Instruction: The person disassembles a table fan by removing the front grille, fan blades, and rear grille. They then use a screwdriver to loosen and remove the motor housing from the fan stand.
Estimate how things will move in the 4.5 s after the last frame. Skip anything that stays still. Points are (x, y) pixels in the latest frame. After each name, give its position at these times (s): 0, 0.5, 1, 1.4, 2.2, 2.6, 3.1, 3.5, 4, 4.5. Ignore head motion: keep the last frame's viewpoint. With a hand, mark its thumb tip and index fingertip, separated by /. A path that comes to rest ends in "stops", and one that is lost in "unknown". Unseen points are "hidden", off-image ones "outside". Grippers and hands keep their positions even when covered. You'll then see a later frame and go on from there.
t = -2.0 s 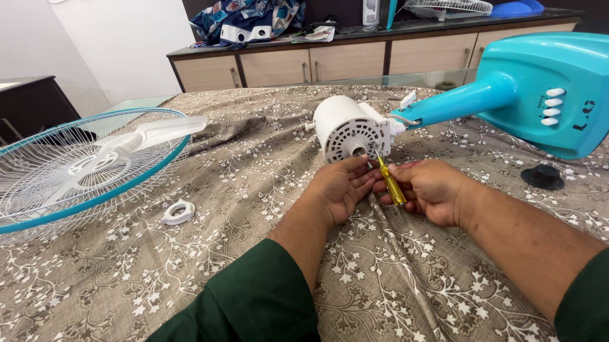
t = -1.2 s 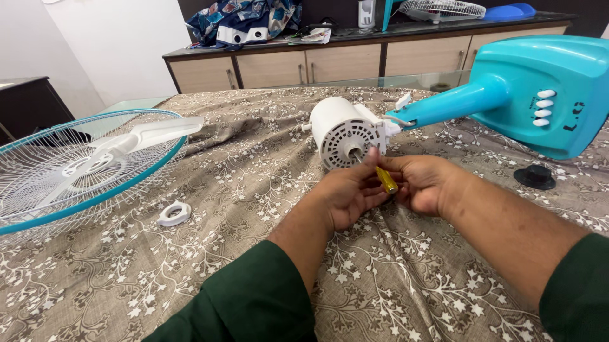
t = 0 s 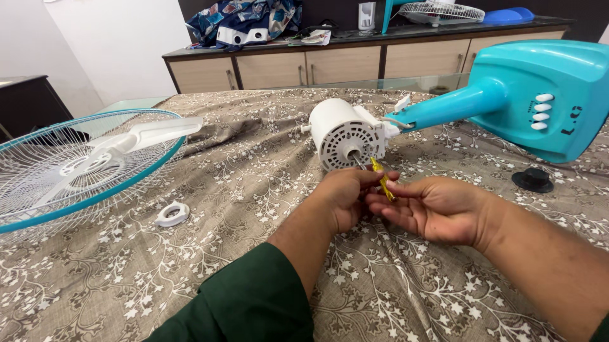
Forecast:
right hand: (397, 182)/(383, 191) (398, 182)/(381, 190) (392, 180)/(380, 195) (395, 178)/(384, 189) (401, 173)/(382, 188) (399, 173)/(388, 179) (399, 176)/(393, 182) (408, 175)/(391, 180) (401, 180)/(388, 184) (399, 178)/(385, 182)

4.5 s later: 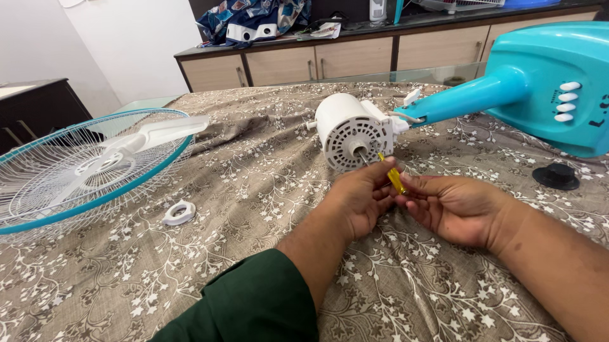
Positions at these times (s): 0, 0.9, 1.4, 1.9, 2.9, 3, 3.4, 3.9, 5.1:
yellow-handled screwdriver: (392, 174) (397, 177) (410, 151) (403, 143) (404, 132) (404, 132) (408, 141) (391, 180) (381, 182)
left hand: (387, 162)/(394, 169) (386, 167)/(394, 166) (369, 153)/(375, 161) (369, 152)/(375, 161) (370, 155)/(377, 159) (370, 155)/(377, 159) (372, 152)/(377, 162) (383, 159)/(385, 169) (376, 160)/(378, 169)
right hand: (408, 175)/(394, 179) (408, 181)/(401, 184) (412, 162)/(419, 152) (408, 154)/(408, 138) (404, 144)/(406, 133) (402, 145)/(404, 134) (414, 150)/(424, 140) (390, 167)/(377, 181) (388, 165)/(375, 176)

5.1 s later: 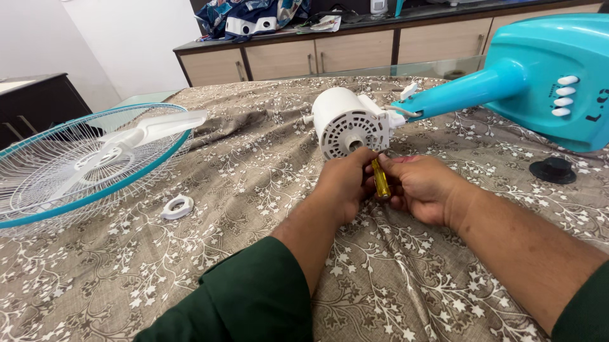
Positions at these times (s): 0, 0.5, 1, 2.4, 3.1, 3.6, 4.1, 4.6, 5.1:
yellow-handled screwdriver: (378, 175) (374, 171) (376, 163) (378, 164) (379, 167) (381, 170) (382, 162) (381, 160) (388, 160)
left hand: (373, 152)/(375, 162) (370, 148)/(375, 157) (371, 143)/(380, 151) (371, 142)/(378, 156) (373, 143)/(379, 158) (374, 145)/(379, 159) (378, 141)/(382, 158) (372, 144)/(381, 155) (373, 147)/(390, 152)
right hand: (385, 158)/(372, 169) (390, 164)/(371, 175) (401, 159)/(383, 166) (390, 165)/(372, 172) (393, 167)/(370, 177) (394, 170)/(372, 179) (396, 160)/(385, 172) (398, 159)/(385, 166) (404, 154)/(388, 161)

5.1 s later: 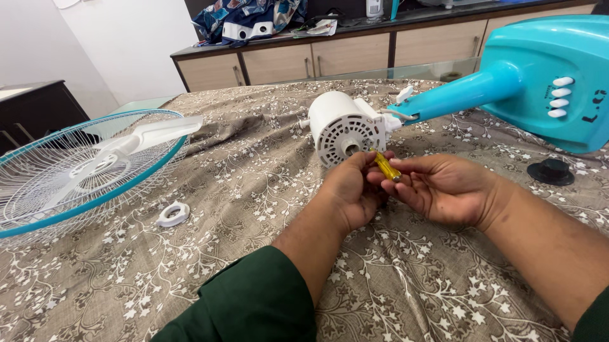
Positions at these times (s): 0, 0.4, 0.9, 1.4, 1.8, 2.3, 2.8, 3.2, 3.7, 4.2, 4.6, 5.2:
yellow-handled screwdriver: (384, 164) (387, 164) (386, 165) (382, 165) (386, 168) (389, 168) (389, 172) (400, 160) (400, 150) (395, 146) (395, 147) (398, 142)
left hand: (370, 151)/(386, 156) (378, 144)/(388, 159) (375, 146)/(385, 159) (369, 148)/(384, 157) (377, 144)/(386, 160) (378, 148)/(385, 162) (377, 150)/(385, 164) (361, 145)/(373, 157) (363, 146)/(366, 160) (359, 145)/(366, 158) stops
right hand: (401, 159)/(385, 166) (396, 149)/(384, 167) (399, 151)/(385, 167) (398, 159)/(386, 167) (395, 159)/(383, 170) (389, 162)/(379, 173) (390, 158)/(380, 170) (402, 159)/(400, 165) (396, 157)/(395, 142) (396, 155)/(393, 141) (395, 156)/(394, 142) (401, 152)/(407, 135)

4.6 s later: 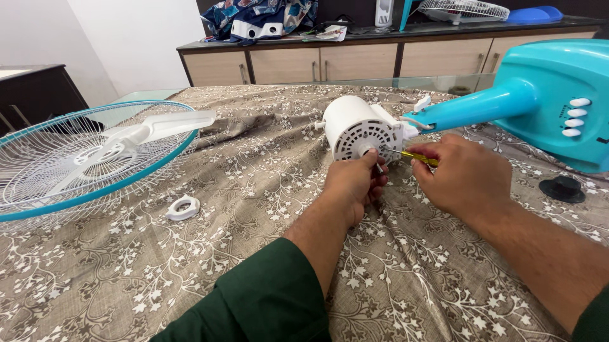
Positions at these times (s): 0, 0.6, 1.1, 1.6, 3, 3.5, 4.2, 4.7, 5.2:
yellow-handled screwdriver: (413, 156) (416, 152) (407, 145) (409, 136) (409, 140) (409, 140) (406, 138) (406, 135) (405, 155)
right hand: (413, 165)/(412, 151) (419, 162)/(425, 145) (414, 148)/(424, 148) (417, 128)/(421, 130) (418, 140)/(423, 136) (417, 138)/(420, 137) (413, 136)/(415, 134) (415, 135)/(414, 129) (407, 163)/(405, 170)

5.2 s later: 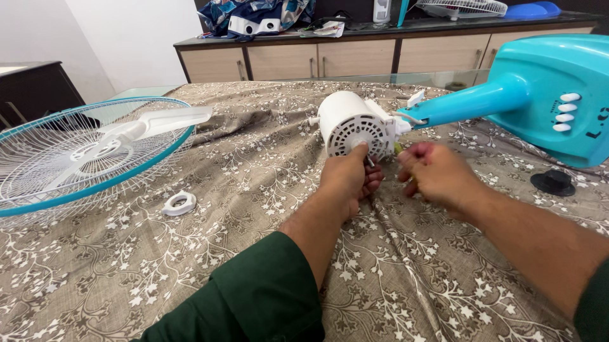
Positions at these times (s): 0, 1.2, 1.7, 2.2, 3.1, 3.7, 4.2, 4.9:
yellow-handled screwdriver: (399, 150) (382, 156) (379, 151) (375, 145) (369, 143) (366, 139) (380, 148) hidden
left hand: (362, 144)/(371, 162) (341, 140)/(331, 105) (337, 147)/(364, 105) (337, 146)/(362, 105) (340, 150)/(360, 108) (341, 147)/(358, 106) (340, 148)/(359, 106) (339, 152)/(356, 106)
right hand: (401, 158)/(398, 165) (387, 145)/(378, 153) (373, 141)/(374, 145) (376, 153)/(377, 147) (369, 144)/(374, 152) (368, 145)/(376, 145) (371, 136)/(373, 141) (375, 146)/(374, 148)

